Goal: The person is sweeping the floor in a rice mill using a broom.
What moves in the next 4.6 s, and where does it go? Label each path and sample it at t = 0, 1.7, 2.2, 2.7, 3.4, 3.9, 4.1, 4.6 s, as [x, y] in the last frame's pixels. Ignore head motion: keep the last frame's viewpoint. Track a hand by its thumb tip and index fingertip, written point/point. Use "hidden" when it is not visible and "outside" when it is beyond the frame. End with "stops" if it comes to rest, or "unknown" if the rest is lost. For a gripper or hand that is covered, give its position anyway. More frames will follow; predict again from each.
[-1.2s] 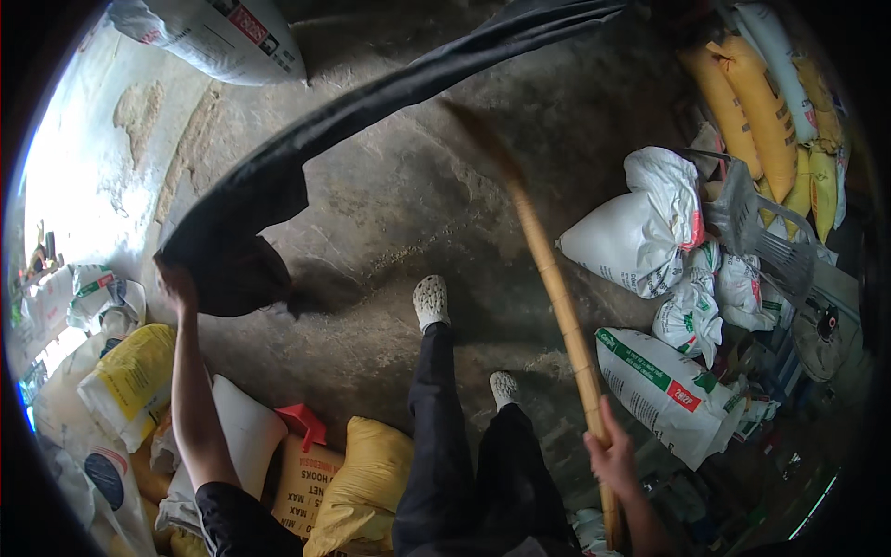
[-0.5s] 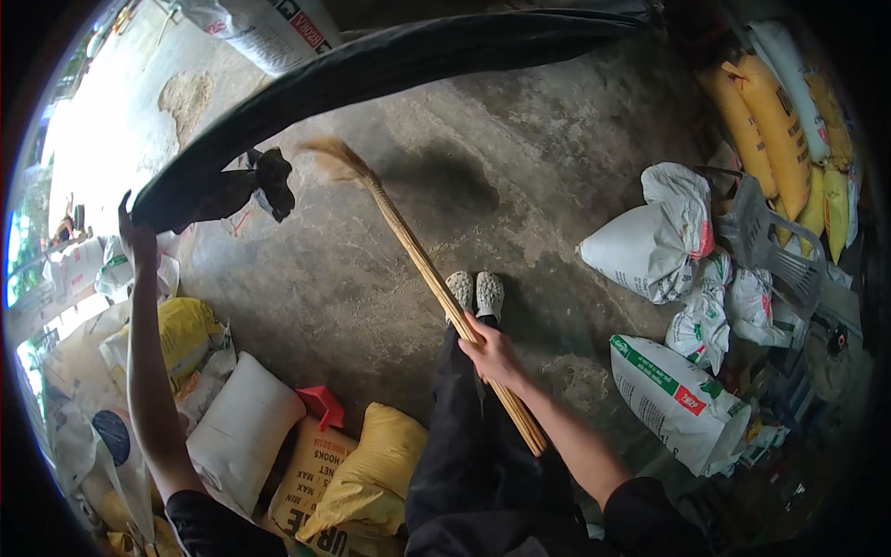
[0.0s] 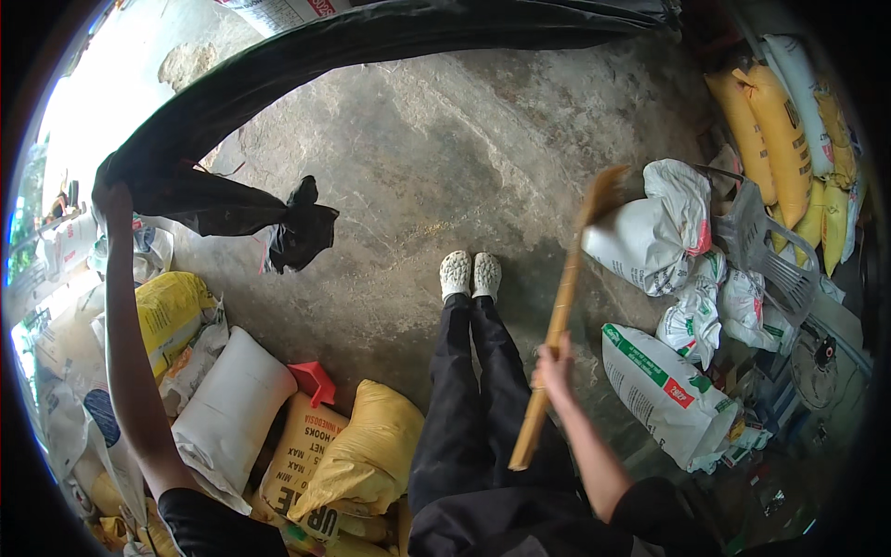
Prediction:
straw broom with bamboo handle: [564, 299] [589, 145] [546, 95] [410, 160] [331, 190] [490, 239] [430, 286] [508, 302]
long black fabric tube: [320, 49] hidden hidden [252, 16] [501, 37] [507, 72] stops
right hand: [544, 347]/[556, 333] [574, 168]/[579, 172] [581, 143]/[579, 117] [451, 200]/[448, 176] [436, 251]/[428, 228] [548, 308]/[543, 278] [486, 323]/[471, 297] [552, 369]/[546, 339]

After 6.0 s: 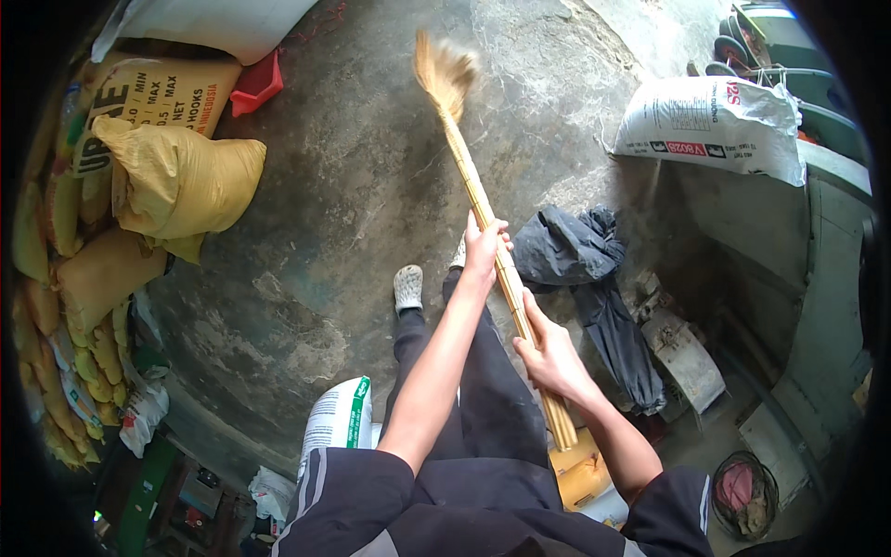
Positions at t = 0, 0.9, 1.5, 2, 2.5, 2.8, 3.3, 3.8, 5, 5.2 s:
straw broom with bamboo handle: [480, 206] [502, 190] [445, 131] [372, 136] [407, 67] outside [350, 83] outside outside outside
left hand: [503, 226]/[490, 214] [539, 239]/[517, 226] [481, 161]/[467, 160] [432, 174]/[408, 178] [438, 93]/[425, 93] [545, 25]/[512, 21] [368, 108]/[363, 109] outside outside outside
right hand: [524, 343]/[531, 293] [561, 346]/[568, 294] [485, 221]/[497, 191] [457, 253]/[466, 221] [448, 103]/[458, 97] [553, 37]/[564, 37] [383, 73]/[375, 75] outside outside outside

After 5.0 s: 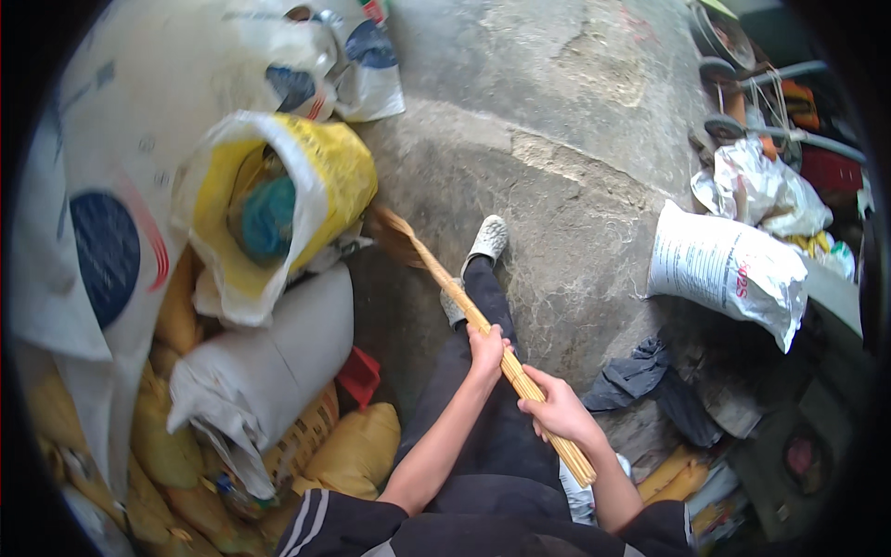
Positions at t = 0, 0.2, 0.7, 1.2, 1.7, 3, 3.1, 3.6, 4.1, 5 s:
straw broom with bamboo handle: [464, 304] [512, 226] [430, 227] [533, 293] [442, 247] [585, 271] [593, 338] [594, 315] [632, 348] [633, 279]
left hand: [500, 321]/[482, 313] [525, 244]/[517, 235] [444, 260]/[435, 253] [509, 340]/[504, 307] [433, 266]/[432, 245] [522, 286]/[515, 284] [513, 293]/[499, 299] [418, 274]/[415, 261] [400, 255]/[399, 243] [438, 226]/[431, 220]
right hand: [524, 406]/[526, 372] [534, 329]/[543, 295] [459, 321]/[465, 290] [444, 387]/[468, 373] [391, 311]/[400, 304] [474, 362]/[472, 362] [509, 393]/[502, 398] [561, 329]/[561, 336] [614, 378]/[611, 387] [612, 327]/[608, 335]

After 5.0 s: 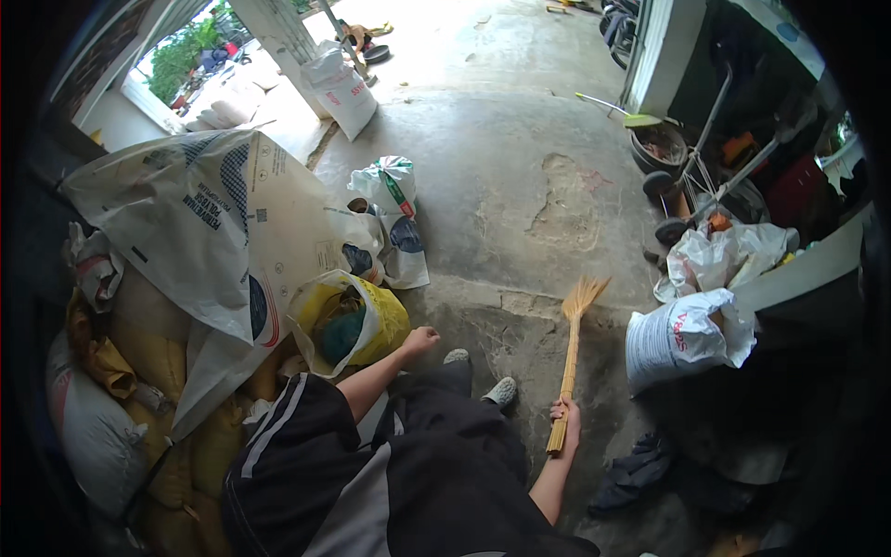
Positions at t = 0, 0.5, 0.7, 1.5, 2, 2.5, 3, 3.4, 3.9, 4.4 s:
straw broom with bamboo handle: [571, 362] [551, 496] [548, 461] [567, 490] [571, 362] [589, 429] [569, 308] [607, 317] [542, 267] [552, 288]
left hand: [438, 339]/[436, 338] [505, 364]/[506, 360] [496, 362]/[497, 359] [476, 349]/[478, 347] [503, 341]/[504, 341] [461, 295]/[464, 298] [445, 268]/[445, 271] [445, 273]/[445, 277] [421, 284]/[424, 289] [422, 297]/[423, 301]
right hand: [563, 399]/[561, 405] [557, 487]/[555, 489] [551, 447]/[548, 456] [559, 486]/[558, 493] [557, 390]/[558, 390] [577, 436]/[571, 442] [551, 332]/[557, 330] [579, 342]/[597, 342] [541, 317]/[556, 309] [536, 316]/[551, 314]

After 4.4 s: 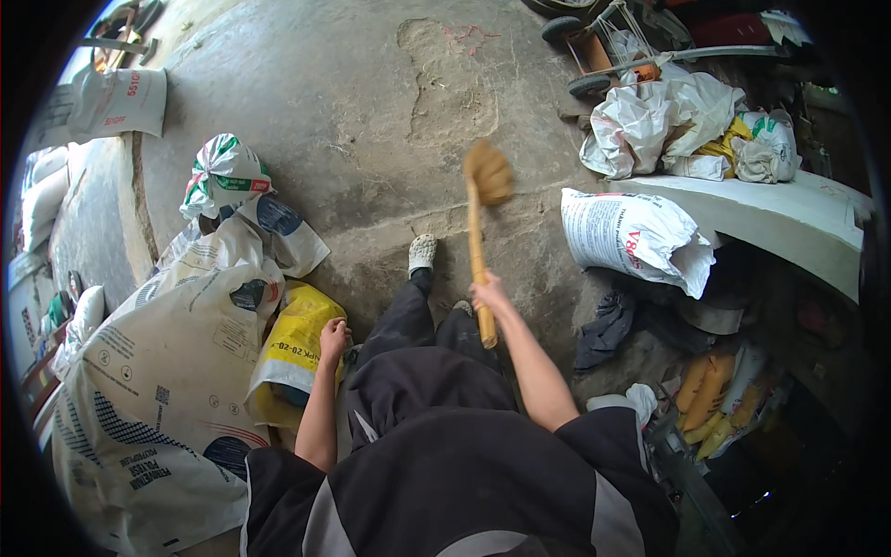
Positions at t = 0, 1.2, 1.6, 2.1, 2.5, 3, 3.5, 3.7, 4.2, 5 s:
straw broom with bamboo handle: [475, 240] [421, 212] [397, 299] [351, 175] [367, 223] [351, 207] [322, 306] [317, 331] [261, 324] hidden
left hand: [343, 323]/[345, 320] [430, 361]/[430, 359] [448, 352]/[448, 350] [520, 327]/[521, 325] [490, 312]/[487, 315] [507, 325]/[509, 326] [522, 360]/[523, 358] [523, 372]/[523, 368] [521, 351]/[520, 349] [528, 303]/[522, 303]
right hand: [472, 289]/[485, 268] [496, 240]/[479, 215] [428, 267]/[427, 268] [380, 148]/[380, 146] [366, 168]/[374, 163] [357, 182]/[360, 176] [302, 298]/[306, 296] [278, 326]/[291, 328] [203, 323]/[209, 323] [237, 360]/[238, 351]

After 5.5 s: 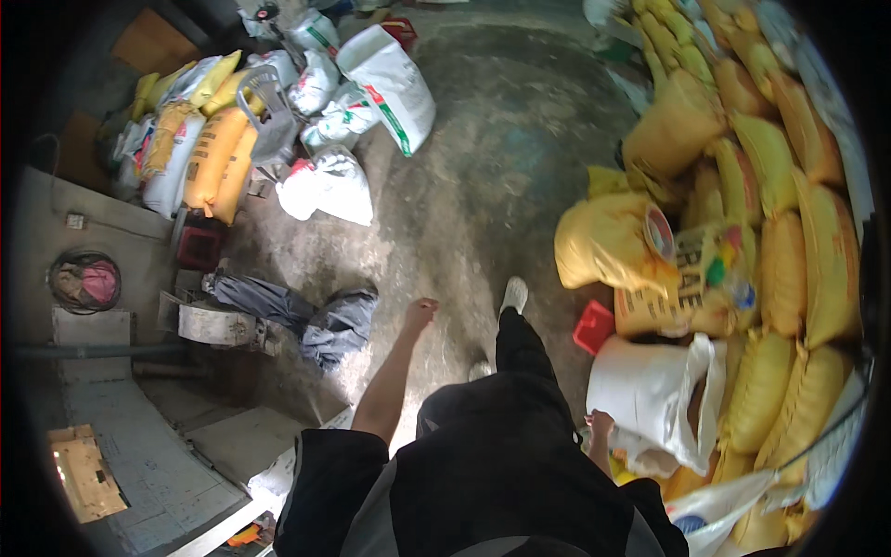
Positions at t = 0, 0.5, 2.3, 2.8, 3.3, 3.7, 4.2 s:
left hand: [437, 306]/[436, 305] [440, 187]/[441, 192] outside outside outside [335, 9]/[339, 12] [314, 23]/[319, 27]
right hand: [594, 407]/[588, 415] [538, 161]/[541, 158] outside outside outside outside [354, 25]/[358, 25]

